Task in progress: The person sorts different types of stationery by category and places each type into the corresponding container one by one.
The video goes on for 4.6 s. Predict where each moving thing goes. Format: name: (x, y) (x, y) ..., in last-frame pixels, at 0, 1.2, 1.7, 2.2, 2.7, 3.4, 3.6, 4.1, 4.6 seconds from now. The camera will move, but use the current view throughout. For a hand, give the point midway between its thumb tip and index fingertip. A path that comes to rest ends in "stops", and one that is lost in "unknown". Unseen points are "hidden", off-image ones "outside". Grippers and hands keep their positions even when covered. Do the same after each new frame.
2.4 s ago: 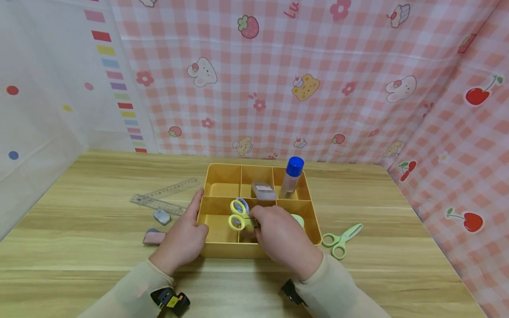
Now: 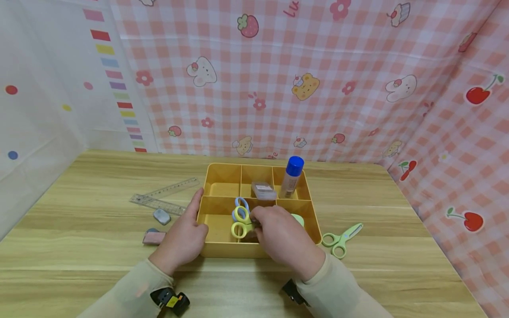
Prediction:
right hand: (252, 223) (257, 216) (262, 214) (268, 214) (278, 213) (292, 210) (298, 209) (319, 209) (326, 224)

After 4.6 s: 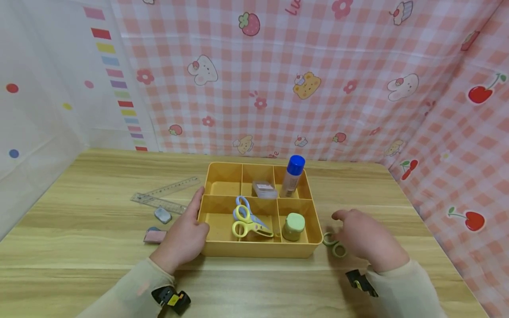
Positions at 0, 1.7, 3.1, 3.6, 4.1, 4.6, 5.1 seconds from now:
light green scissors: (336, 243) (328, 241) (325, 239) (325, 239) (325, 237) (324, 233) (324, 229)
right hand: (327, 223) (325, 237) (318, 230) stops

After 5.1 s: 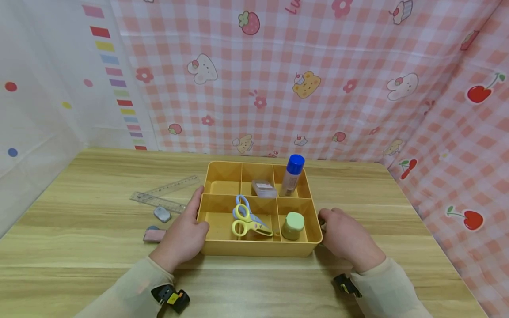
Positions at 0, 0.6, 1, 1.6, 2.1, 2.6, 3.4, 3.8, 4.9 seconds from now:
light green scissors: (323, 228) (323, 223) (324, 218) (327, 207) (327, 198) (331, 190) (314, 190) (281, 196) (255, 214)
right hand: (317, 226) (316, 223) (318, 220) (321, 211) (323, 197) (324, 189) (311, 187) (281, 194) (254, 209)

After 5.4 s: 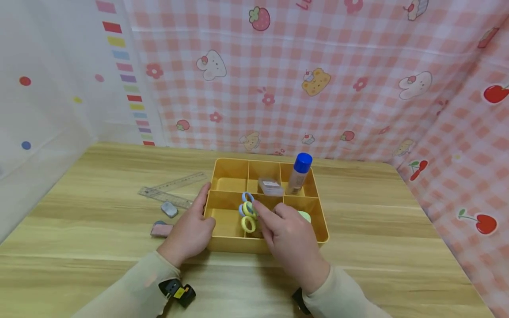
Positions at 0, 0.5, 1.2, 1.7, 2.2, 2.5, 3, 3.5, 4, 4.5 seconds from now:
light green scissors: (255, 215) (253, 219) (258, 224) stops
pink eraser: (162, 230) (162, 230) (162, 230) (162, 230) (162, 230) (163, 230) (164, 230) (165, 230) (165, 227) (176, 212)
right hand: (255, 208) (245, 215) (262, 215) (312, 199) (315, 204) stops

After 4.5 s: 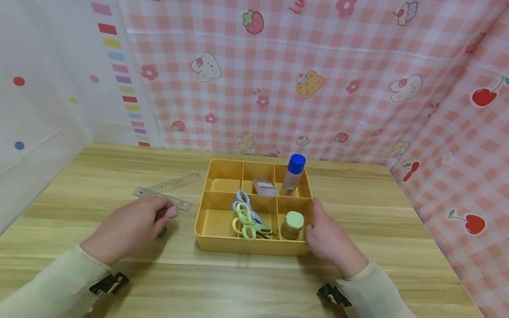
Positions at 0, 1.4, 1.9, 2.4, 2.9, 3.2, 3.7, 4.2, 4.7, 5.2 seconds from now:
pink eraser: (169, 212) (216, 219) (220, 222) (222, 224) (227, 227) (227, 228) stops
left hand: (178, 213) (220, 217) (222, 223) (222, 223) (224, 224) (224, 224) (228, 225) unknown

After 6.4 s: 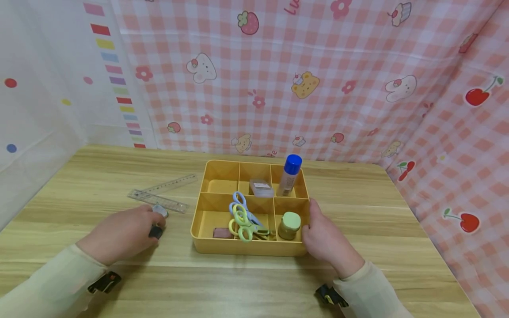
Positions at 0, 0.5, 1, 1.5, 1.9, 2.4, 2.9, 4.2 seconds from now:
dark blue round eraser: (155, 231) (156, 232) (157, 232) (157, 232) (158, 231) (161, 229) (164, 225) (185, 214)
left hand: (164, 233) (162, 233) (162, 233) (163, 233) (164, 232) (166, 229) (172, 224) (192, 214)

